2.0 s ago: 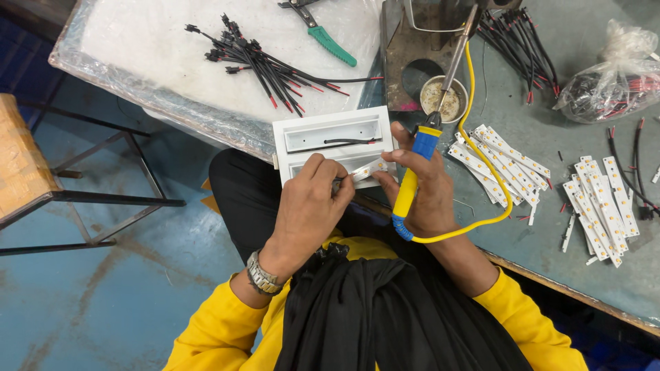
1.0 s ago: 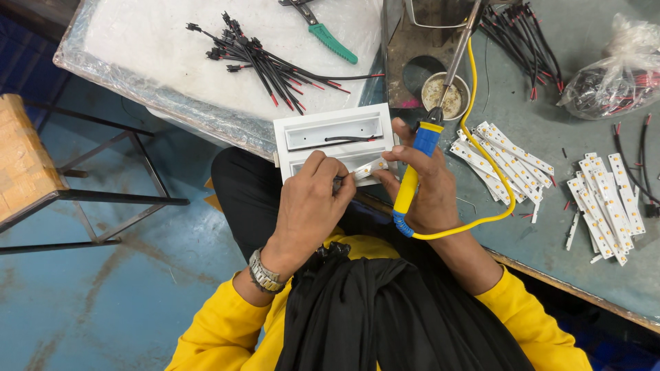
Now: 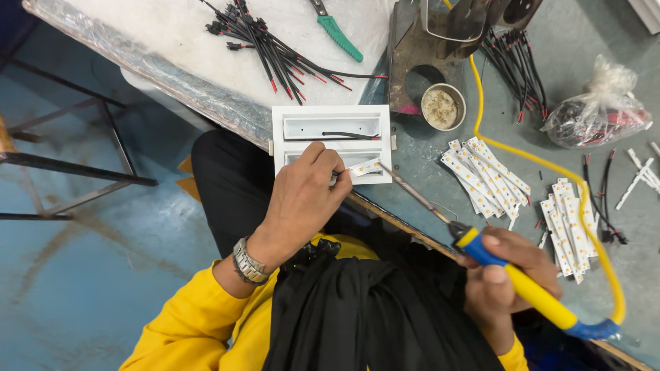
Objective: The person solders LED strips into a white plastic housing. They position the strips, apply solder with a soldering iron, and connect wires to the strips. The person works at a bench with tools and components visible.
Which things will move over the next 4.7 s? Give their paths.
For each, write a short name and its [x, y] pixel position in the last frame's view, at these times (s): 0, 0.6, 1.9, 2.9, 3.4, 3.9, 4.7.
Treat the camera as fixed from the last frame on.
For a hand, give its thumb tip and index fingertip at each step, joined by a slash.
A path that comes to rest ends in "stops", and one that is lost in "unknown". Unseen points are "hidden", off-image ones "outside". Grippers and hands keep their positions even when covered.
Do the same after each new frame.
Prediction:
yellow and blue soldering iron: [483, 249] [442, 239] [559, 252] [555, 266] [564, 276] [551, 264] [557, 268]
black connector wire with red tip: [335, 176] [333, 179] [331, 173] [328, 168] [322, 172] stops
right hand: [498, 271]/[495, 243] [451, 249]/[446, 228] [595, 265]/[572, 251] [575, 272]/[559, 259] [603, 289]/[597, 278] [580, 270]/[559, 262] [585, 275]/[565, 268]

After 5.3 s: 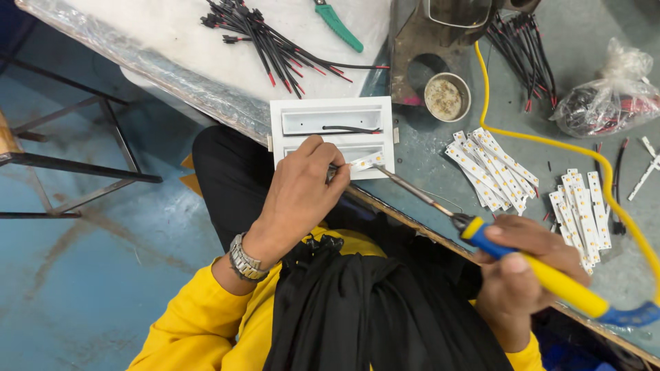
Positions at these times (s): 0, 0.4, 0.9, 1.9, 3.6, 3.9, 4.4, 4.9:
yellow and blue soldering iron: [490, 239] [451, 234] [444, 238] [470, 242] [509, 223] [626, 232] [544, 142] [558, 131]
black connector wire with red tip: [349, 128] [349, 128] [349, 128] [349, 128] hidden [353, 154] [350, 142] [349, 137]
left hand: [347, 168]/[336, 166] [347, 167]/[338, 166] [345, 169]/[336, 169] [345, 172]/[335, 172] [355, 136]/[359, 120] [330, 171]/[335, 157] [345, 160]/[356, 147] [356, 155]/[360, 142]
right hand: [516, 256]/[514, 239] [463, 243]/[451, 224] [458, 247]/[447, 229] [485, 253]/[471, 230] [496, 229]/[502, 209] [596, 263]/[626, 238] [493, 182]/[522, 155] [492, 167]/[531, 144]

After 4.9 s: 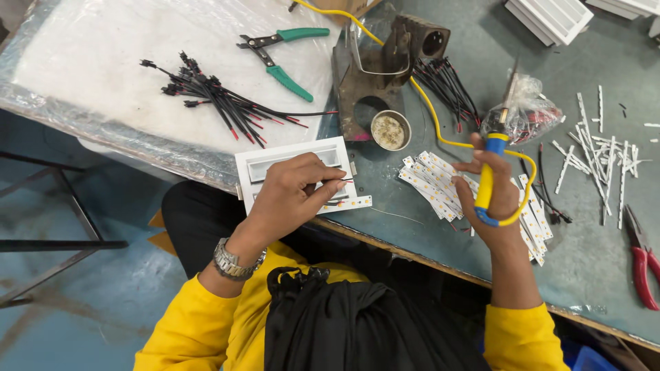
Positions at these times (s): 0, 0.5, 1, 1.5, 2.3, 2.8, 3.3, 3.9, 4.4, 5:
yellow and blue soldering iron: [496, 142] [363, 142] [404, 109] [413, 95] [383, 118] [372, 136] [362, 142] [370, 138] [373, 134] [379, 129]
white LED strip: hidden [337, 177] [294, 150] stops
round metal flux tin: [390, 131] [390, 131] [390, 131] [372, 126] [339, 144] [329, 151] [323, 152] [326, 148] [326, 147] [331, 144]
black connector wire with red tip: [330, 171] [299, 181] [288, 178] [308, 172] [292, 157] [286, 157] [283, 159] [285, 158] [287, 158] [292, 155]
left hand: [339, 185]/[340, 175] [288, 186]/[293, 178] [290, 182]/[290, 177] [307, 177]/[306, 173] [297, 161]/[287, 165] [300, 158]/[285, 163] [302, 155]/[288, 162] [299, 155]/[287, 159] [303, 157]/[292, 159] [302, 155]/[293, 156]
right hand: [453, 179]/[478, 156] [350, 190]/[349, 167] [356, 160]/[379, 123] [361, 149]/[392, 101] [330, 168]/[352, 131] [325, 178]/[336, 154] [321, 173]/[324, 159] [325, 174]/[335, 153] [325, 174]/[337, 150] [328, 173]/[345, 144]

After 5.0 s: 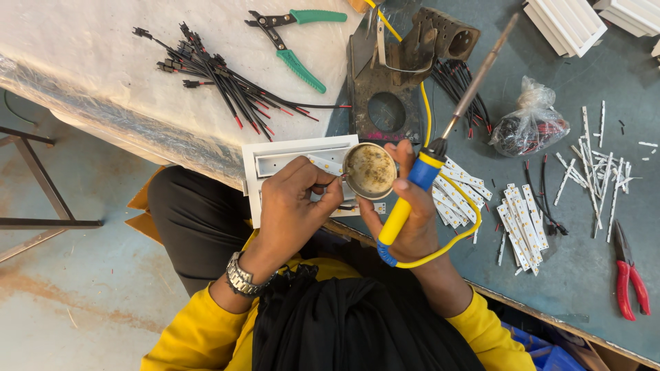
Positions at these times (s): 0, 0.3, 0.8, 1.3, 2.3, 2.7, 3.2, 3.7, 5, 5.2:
yellow and blue soldering iron: [430, 163] [513, 144] [488, 144] [421, 168] [424, 181] [442, 181] [478, 172] [479, 183] [444, 174] [439, 178]
white LED strip: [330, 165] [330, 165] [330, 165] [354, 197] [354, 198] [373, 170] [385, 211] [388, 229] [355, 216] [362, 217]
round metal flux tin: [370, 170] [431, 149] [423, 147] [441, 152] stops
black connector wire with red tip: [330, 182] [336, 178] [317, 197] [321, 182] [331, 205] [358, 208] [390, 212] [393, 221] [355, 214] [354, 223]
left hand: [338, 181]/[329, 182] [336, 182]/[330, 179] [315, 201]/[309, 193] [315, 191]/[316, 180] [340, 212]/[346, 207] [366, 185]/[370, 180] [384, 219]/[383, 213] [387, 226]/[387, 219] [352, 216]/[348, 214] [356, 227]/[356, 222]
right hand: [360, 198]/[396, 180] [410, 173]/[482, 149] [408, 174]/[461, 147] [373, 209]/[399, 186] [351, 231]/[404, 196] [371, 216]/[427, 188] [418, 209]/[463, 196] [418, 216]/[461, 203] [392, 212]/[427, 195] [384, 212]/[415, 198]

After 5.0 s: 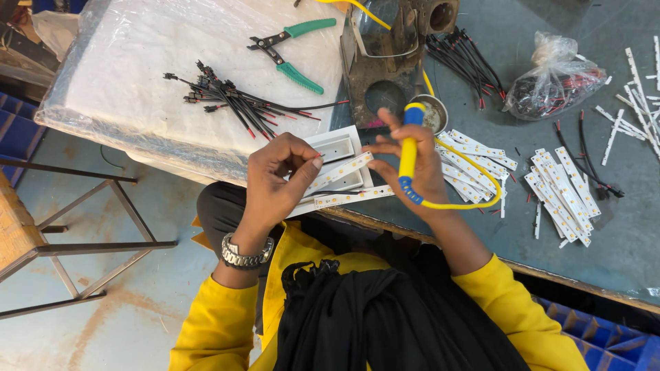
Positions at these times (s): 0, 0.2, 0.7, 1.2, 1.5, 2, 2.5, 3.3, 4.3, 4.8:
yellow and blue soldering iron: [414, 115] [410, 121] [409, 119] [396, 111] [395, 90] [380, 95] [390, 98] [498, 140] [400, 149] [400, 141]
white LED strip: [336, 172] [340, 170] [341, 153] [333, 149] [327, 157] [321, 151] [323, 144] [322, 129] stops
black connector wire with red tip: [322, 162] [324, 171] [307, 143] [299, 143] [291, 156] [287, 143] [294, 135] [295, 117] stops
left hand: [319, 163]/[315, 162] [327, 175]/[325, 170] [326, 171]/[324, 166] [318, 166]/[316, 165] [295, 161]/[294, 155] [306, 171]/[304, 166] [312, 167]/[310, 156] [301, 157]/[302, 150] stops
right hand: [374, 165]/[399, 138] [366, 167]/[388, 143] [370, 156]/[387, 140] [363, 151]/[376, 130] [365, 147]/[379, 115] [354, 147]/[360, 119] [366, 138]/[368, 121] [543, 148]/[520, 143] [396, 144]/[397, 138] [395, 131]/[395, 131]

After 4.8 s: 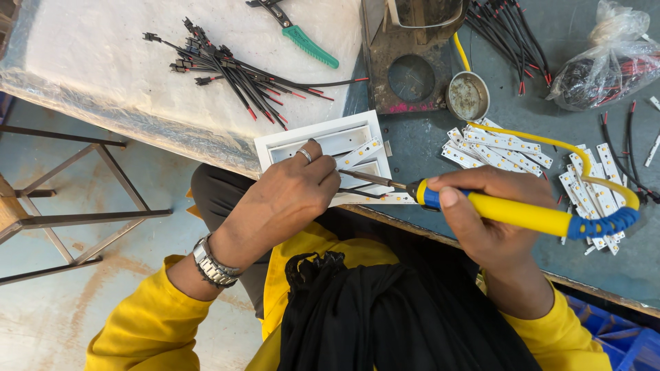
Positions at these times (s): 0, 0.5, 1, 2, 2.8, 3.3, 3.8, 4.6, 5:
yellow and blue soldering iron: [449, 197] [526, 191] [563, 106] [479, 85] [596, 231] [589, 278] [579, 277] [626, 305] [607, 352]
white LED strip: [346, 160] [349, 163] [340, 181] [329, 198] [322, 199] [328, 199] [336, 203] [355, 252] [359, 291]
round metal flux tin: [467, 96] [467, 96] [467, 96] [401, 103] stops
black connector wire with red tip: [315, 142] [317, 145] [310, 157] [297, 181] [285, 185] [289, 187] [298, 191] hidden hidden
left hand: [318, 191]/[321, 186] [319, 193]/[322, 188] [315, 209]/[316, 206] [301, 225]/[310, 209] [301, 225]/[302, 214] [306, 224]/[304, 219] [313, 228]/[312, 223] [334, 273]/[330, 266] [345, 305]/[338, 293]
right hand: [445, 185]/[443, 181] [560, 180]/[549, 175] [465, 158]/[525, 121] [383, 143]/[436, 100] outside/[636, 216] [628, 285]/[609, 275] [609, 283]/[592, 269] outside/[658, 310] outside/[632, 348]

